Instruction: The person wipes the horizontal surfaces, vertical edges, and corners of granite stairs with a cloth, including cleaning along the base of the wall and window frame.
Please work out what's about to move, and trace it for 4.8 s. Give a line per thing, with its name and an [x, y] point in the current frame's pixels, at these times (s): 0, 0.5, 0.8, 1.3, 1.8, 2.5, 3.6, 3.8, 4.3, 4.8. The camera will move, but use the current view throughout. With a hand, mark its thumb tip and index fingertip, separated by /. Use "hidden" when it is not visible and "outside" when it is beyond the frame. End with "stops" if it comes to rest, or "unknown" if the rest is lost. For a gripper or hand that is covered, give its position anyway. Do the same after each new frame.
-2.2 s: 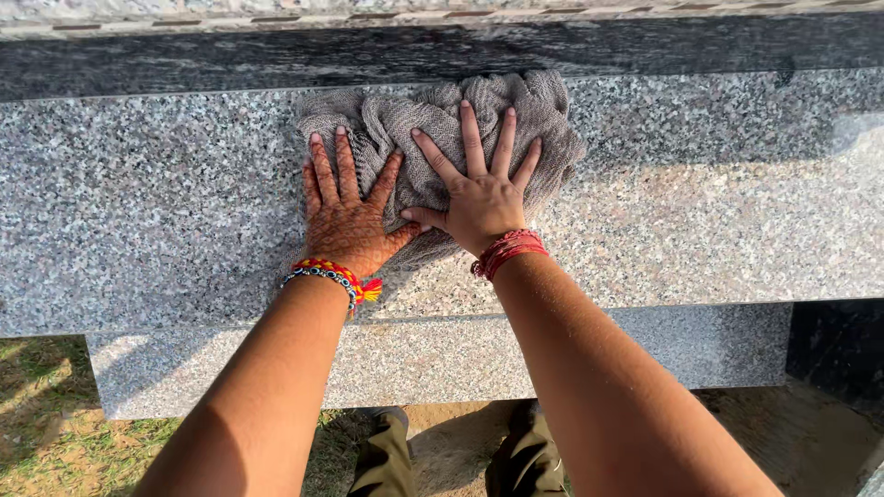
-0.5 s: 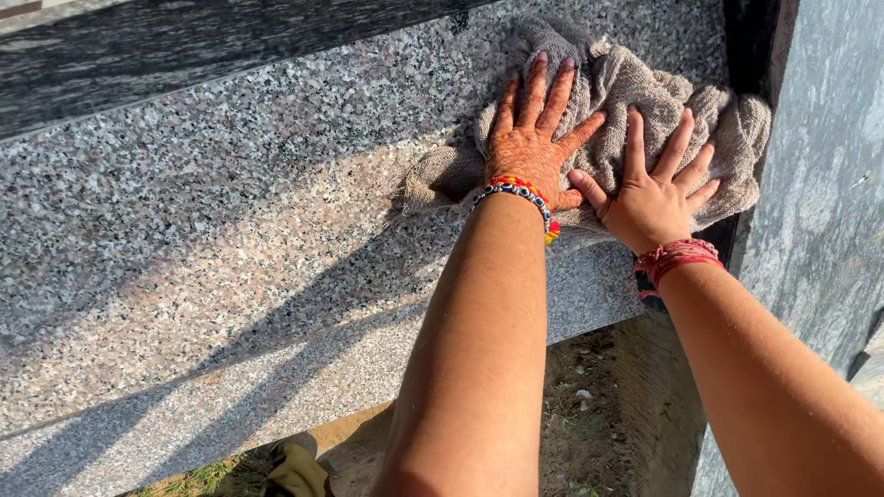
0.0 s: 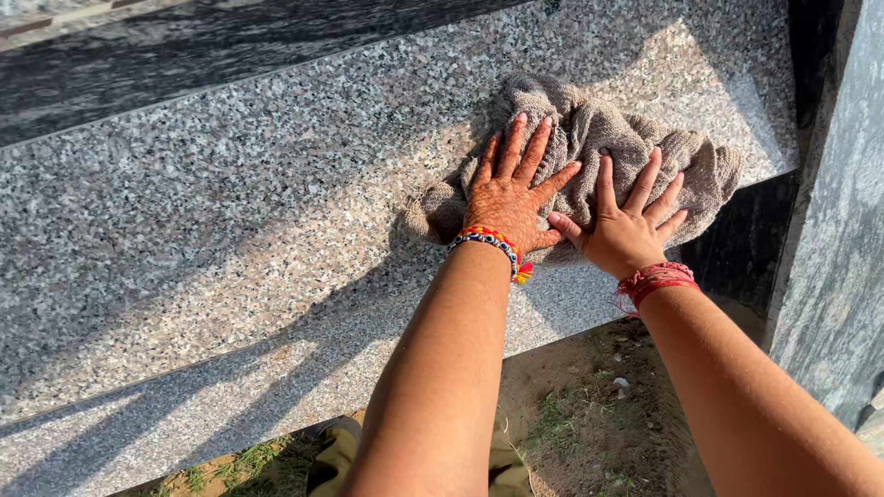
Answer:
grey-brown knitted cloth: [591, 166] [454, 289] [289, 384] outside outside outside outside outside [58, 434] [233, 352]
left hand: [559, 238]/[580, 162] [434, 370]/[436, 291] [292, 465]/[263, 388] outside outside outside outside outside outside/[32, 434] [256, 416]/[208, 339]
right hand: [548, 222]/[603, 160] [423, 347]/[475, 271] [276, 444]/[317, 354] outside/[61, 478] outside outside outside outside outside/[18, 441] [229, 425]/[212, 352]

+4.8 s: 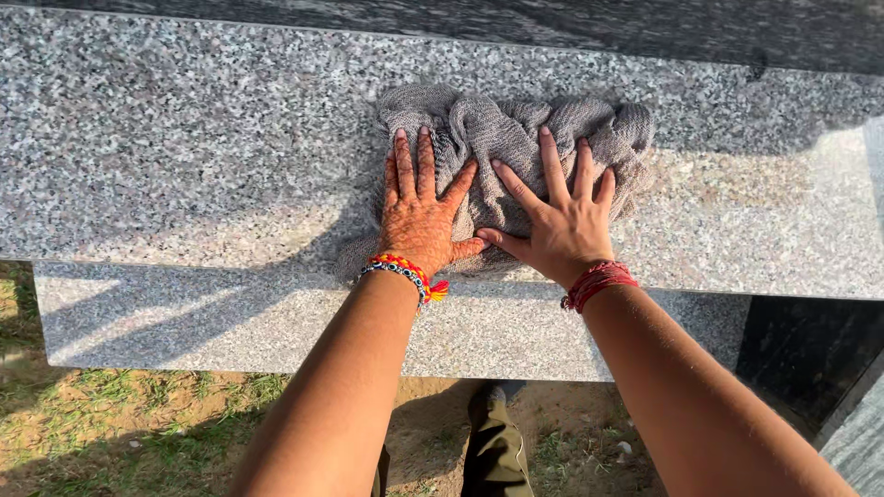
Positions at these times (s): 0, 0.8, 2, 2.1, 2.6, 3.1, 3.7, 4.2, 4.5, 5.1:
grey-brown knitted cloth: [504, 173] [533, 148] [512, 152] [504, 168] [420, 170] [424, 154] [551, 123] [568, 122] [582, 136] [496, 153]
left hand: [482, 250]/[476, 158] [494, 211]/[521, 132] [456, 199]/[493, 159] [441, 202]/[482, 171] [387, 231]/[382, 180] [413, 210]/[398, 150] [518, 173]/[544, 113] [546, 157]/[580, 133] [551, 177]/[586, 157] [471, 162]/[494, 167]
right hand: [482, 238]/[495, 162] [529, 211]/[549, 152] [518, 206]/[516, 163] [507, 218]/[504, 175] [420, 224]/[411, 181] [429, 201]/[426, 157] [549, 170]/[565, 119] [552, 177]/[589, 151] [549, 184]/[587, 170] [463, 196]/[501, 182]

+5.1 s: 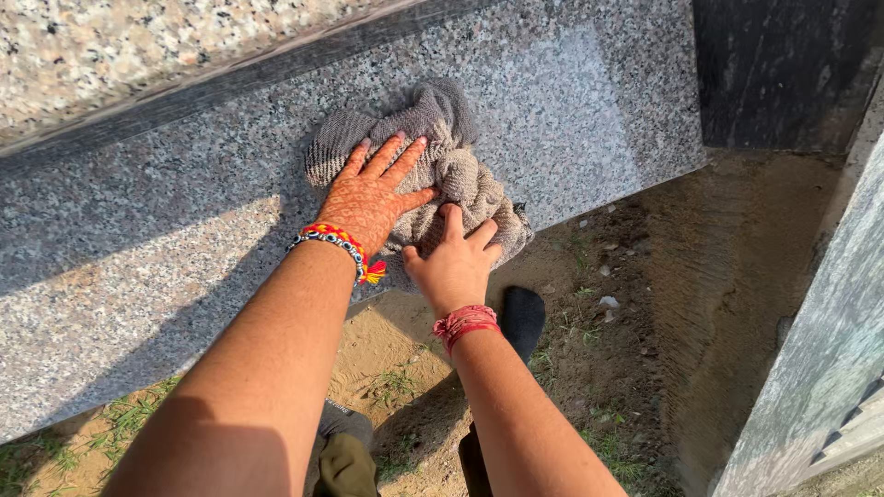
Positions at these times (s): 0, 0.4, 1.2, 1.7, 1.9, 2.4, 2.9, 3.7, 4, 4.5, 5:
grey-brown knitted cloth: [421, 177] [393, 188] [543, 123] [564, 150] [568, 163] [524, 195] [469, 223] [327, 256] [394, 240] [544, 190] [560, 215]
left hand: [396, 207]/[431, 193] [363, 227]/[399, 206] [507, 144]/[558, 113] [539, 158]/[580, 134] [536, 176]/[569, 161] [498, 215]/[526, 201] [452, 241]/[474, 232] [345, 340]/[306, 267] [418, 313]/[377, 237] [513, 239]/[516, 178] [511, 276]/[542, 204]
right hand: [408, 253]/[447, 209] [375, 263]/[421, 216] [527, 171]/[606, 119] [556, 213]/[607, 148] [550, 238]/[590, 173] [520, 272]/[551, 208] [473, 301]/[499, 236] [384, 264]/[331, 245] [454, 255]/[402, 225] [590, 218]/[556, 153] [599, 270]/[588, 191]

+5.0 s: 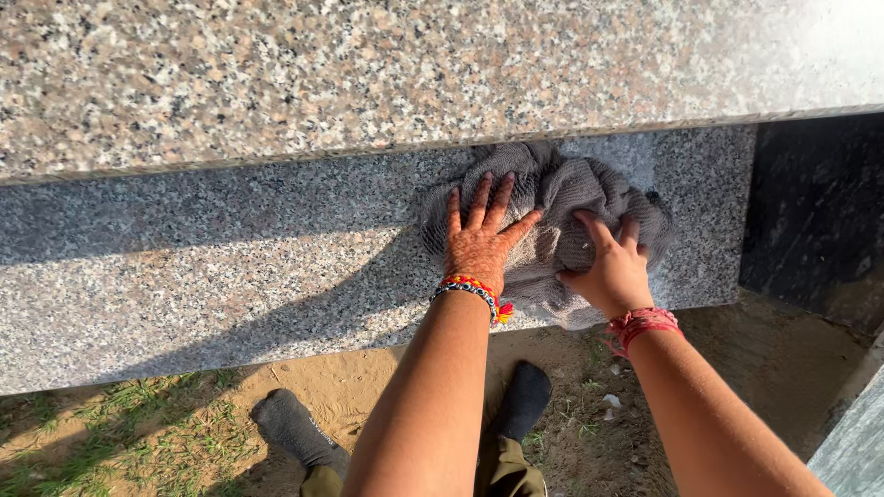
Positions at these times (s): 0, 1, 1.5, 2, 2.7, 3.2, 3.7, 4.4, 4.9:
grey-brown knitted cloth: [550, 224] [428, 340] [321, 396] [408, 381] [632, 284] [454, 333] [203, 391] [195, 398] [338, 432]
left hand: [489, 259]/[540, 209] [361, 378]/[417, 336] [274, 442]/[309, 390] [381, 433]/[403, 374] [582, 310]/[621, 268] [405, 346]/[440, 311] [169, 449]/[176, 383] [231, 465]/[178, 401] [384, 493]/[325, 447]
right hand: [562, 282]/[580, 213] [458, 422]/[439, 355] [376, 435]/[328, 404] [489, 405]/[430, 371] [665, 344]/[657, 272] [488, 400]/[472, 319] [274, 448]/[218, 370] [253, 420]/[180, 395] [381, 457]/[326, 443]

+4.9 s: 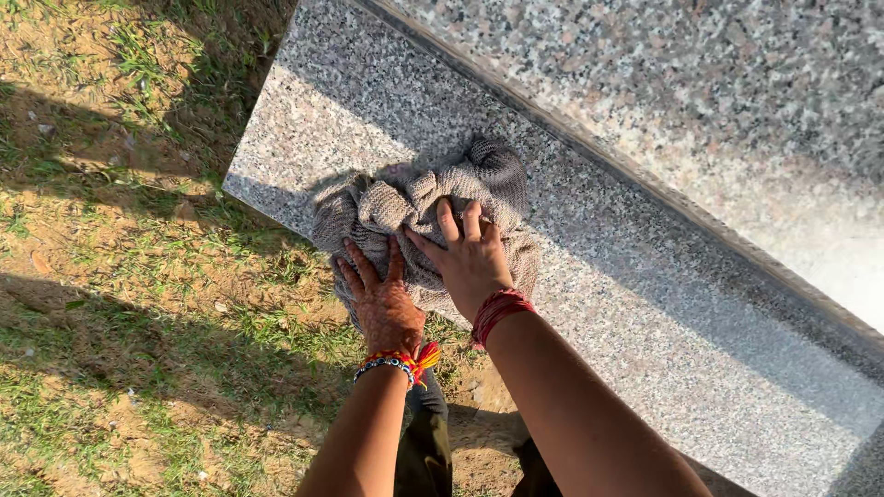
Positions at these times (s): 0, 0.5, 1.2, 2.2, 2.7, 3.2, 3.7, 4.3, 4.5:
grey-brown knitted cloth: [421, 224] [488, 301] [624, 305] [574, 302] [466, 311] [334, 287] [102, 201] hidden hidden
left hand: [417, 311]/[395, 231] [469, 371]/[473, 310] [595, 338]/[587, 292] [502, 320]/[535, 275] [341, 378]/[412, 301] [173, 287]/[244, 172] outside unknown
right hand: [455, 268]/[407, 225] [522, 342]/[483, 300] [642, 349]/[625, 305] [586, 373]/[616, 306] [486, 352]/[533, 288] [442, 379]/[467, 324] unknown

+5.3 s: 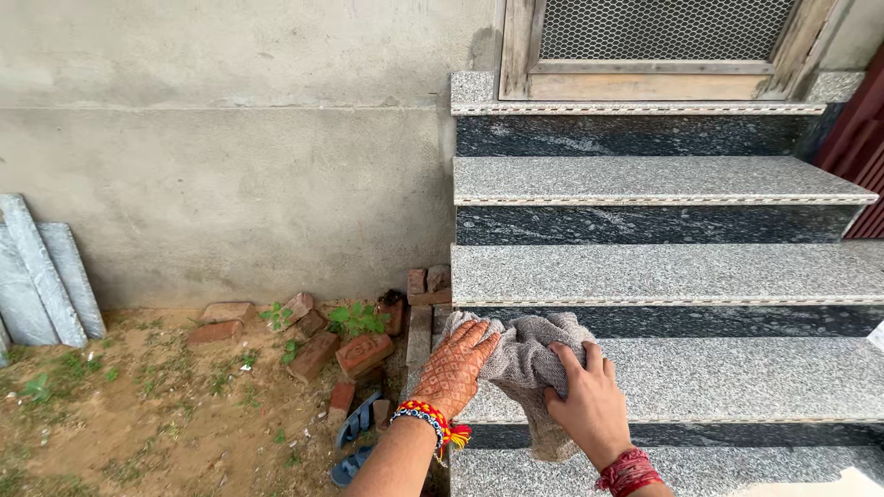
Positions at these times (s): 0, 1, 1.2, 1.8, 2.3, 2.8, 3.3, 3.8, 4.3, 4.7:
grey-brown knitted cloth: [525, 362] [446, 242] [440, 219] [435, 185] [444, 181] [476, 186] [495, 216] [510, 222] [526, 222] [517, 219]
left hand: [464, 369]/[496, 334] [404, 249]/[432, 228] [408, 225]/[432, 206] [414, 188]/[433, 175] [426, 184]/[444, 170] [456, 188]/[474, 178] [480, 218]/[487, 216] [502, 224]/[510, 217] [519, 224]/[527, 217] [508, 223]/[516, 215]
right hand: [548, 393]/[555, 340] [455, 259]/[467, 229] [450, 233]/[463, 208] [435, 195]/[451, 176] [443, 187]/[458, 170] [477, 191]/[491, 178] [477, 212]/[492, 216] [501, 215]/[511, 217] [515, 217]/[528, 217] [503, 217]/[516, 216]

